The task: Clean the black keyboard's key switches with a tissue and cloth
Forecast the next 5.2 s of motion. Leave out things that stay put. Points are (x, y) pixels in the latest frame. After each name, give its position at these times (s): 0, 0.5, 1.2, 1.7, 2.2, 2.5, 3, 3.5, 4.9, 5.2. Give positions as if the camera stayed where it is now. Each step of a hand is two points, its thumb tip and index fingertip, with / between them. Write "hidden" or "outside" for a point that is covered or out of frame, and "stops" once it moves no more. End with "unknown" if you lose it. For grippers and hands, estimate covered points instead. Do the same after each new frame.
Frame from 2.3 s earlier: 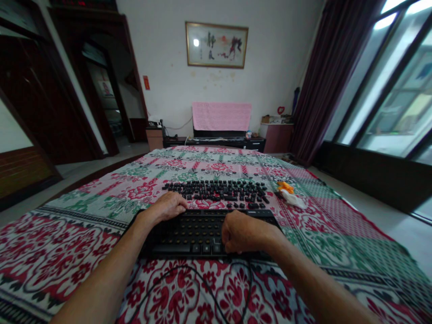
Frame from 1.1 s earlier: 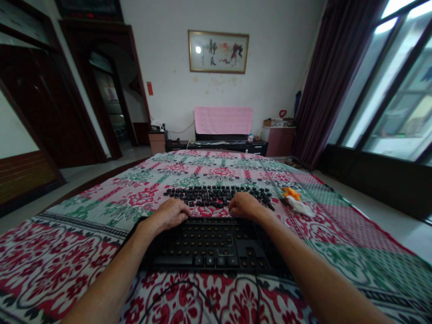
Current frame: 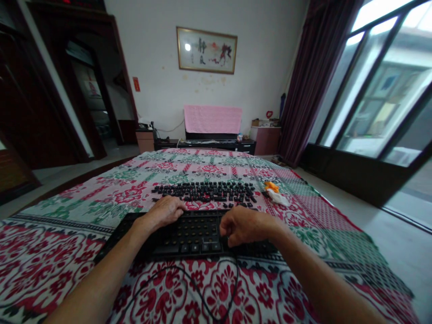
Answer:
black keycap: (224, 238) (224, 242) (224, 245) (225, 243) (224, 245) (224, 245) (224, 246) (224, 247) (224, 203) (222, 203)
right hand: (234, 244)/(225, 238) (235, 250)/(224, 242) (233, 251)/(225, 246) (236, 248)/(228, 243) (233, 250)/(226, 245) (234, 250)/(227, 244) (234, 250)/(226, 245) (234, 247)/(226, 245) (229, 206)/(224, 204) (227, 206)/(222, 203)

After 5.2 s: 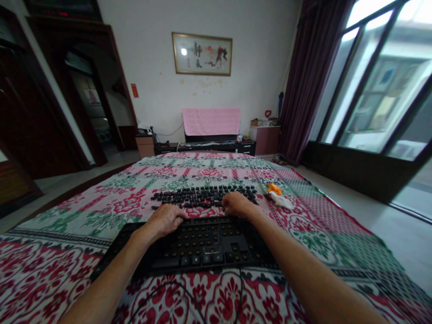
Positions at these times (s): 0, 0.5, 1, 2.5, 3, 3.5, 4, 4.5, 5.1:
right hand: (229, 212)/(223, 209) (231, 207)/(228, 209) (232, 209)/(226, 208) (227, 211)/(220, 211) (226, 210)/(221, 209) (227, 205)/(224, 208) (246, 202)/(243, 205) (256, 202)/(257, 209) (254, 207)/(257, 213)

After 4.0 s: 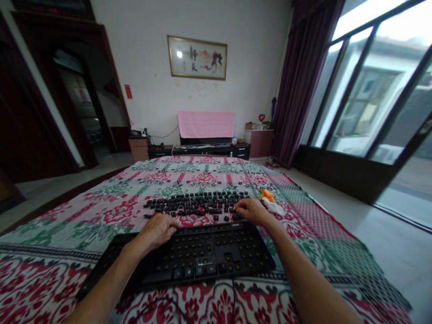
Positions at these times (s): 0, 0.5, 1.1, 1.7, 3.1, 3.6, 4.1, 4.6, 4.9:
black keycap: hidden (246, 213) (244, 215) (244, 216) (219, 270) stops
black keycap: hidden (226, 218) (226, 218) (226, 218) (226, 218) (226, 218) (226, 218) (216, 218) (219, 219)
right hand: (239, 210)/(237, 212) (249, 210)/(250, 217) (247, 214)/(251, 221) (246, 214)/(249, 221) (224, 271)/(224, 268) (224, 260)/(226, 260) (229, 211)/(225, 214) (219, 219)/(217, 218) (224, 222)/(221, 221)

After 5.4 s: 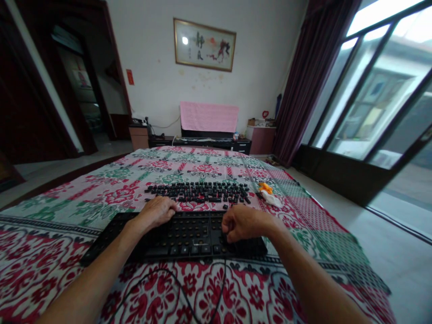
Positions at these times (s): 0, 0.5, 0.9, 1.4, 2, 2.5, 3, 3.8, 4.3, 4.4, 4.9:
black keycap: (224, 236) (223, 248) stops
right hand: (233, 240)/(228, 235) (231, 254)/(225, 248) (230, 253)/(226, 247) (228, 248)/(225, 246) (227, 249)/(226, 249) (227, 248)/(227, 248) (230, 244)/(228, 248) (229, 249)/(223, 249) (230, 244)/(221, 248) (230, 244)/(221, 247) (232, 250)/(225, 249)

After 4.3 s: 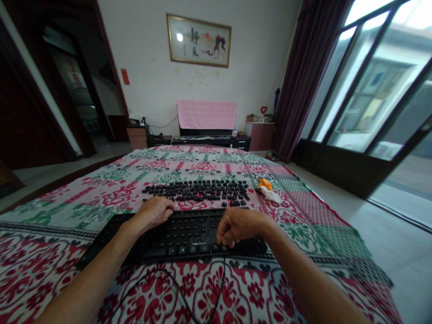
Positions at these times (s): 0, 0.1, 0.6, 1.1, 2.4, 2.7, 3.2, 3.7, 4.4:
left hand: (171, 211)/(175, 212) (171, 211)/(175, 212) (171, 211)/(175, 212) (168, 208)/(174, 208) (127, 207)/(129, 206) (148, 204)/(151, 204) (169, 211)/(172, 213) (169, 211)/(174, 214) (165, 212)/(169, 216)

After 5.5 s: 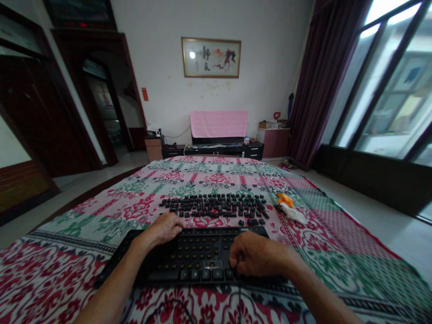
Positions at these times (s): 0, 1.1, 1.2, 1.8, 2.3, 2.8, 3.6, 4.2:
black keycap: (237, 273) (237, 272) (238, 259) (238, 273) stops
right hand: (246, 270)/(239, 273) (246, 267)/(246, 271) (246, 261)/(246, 266) (244, 269)/(247, 276) (244, 271)/(243, 276) stops

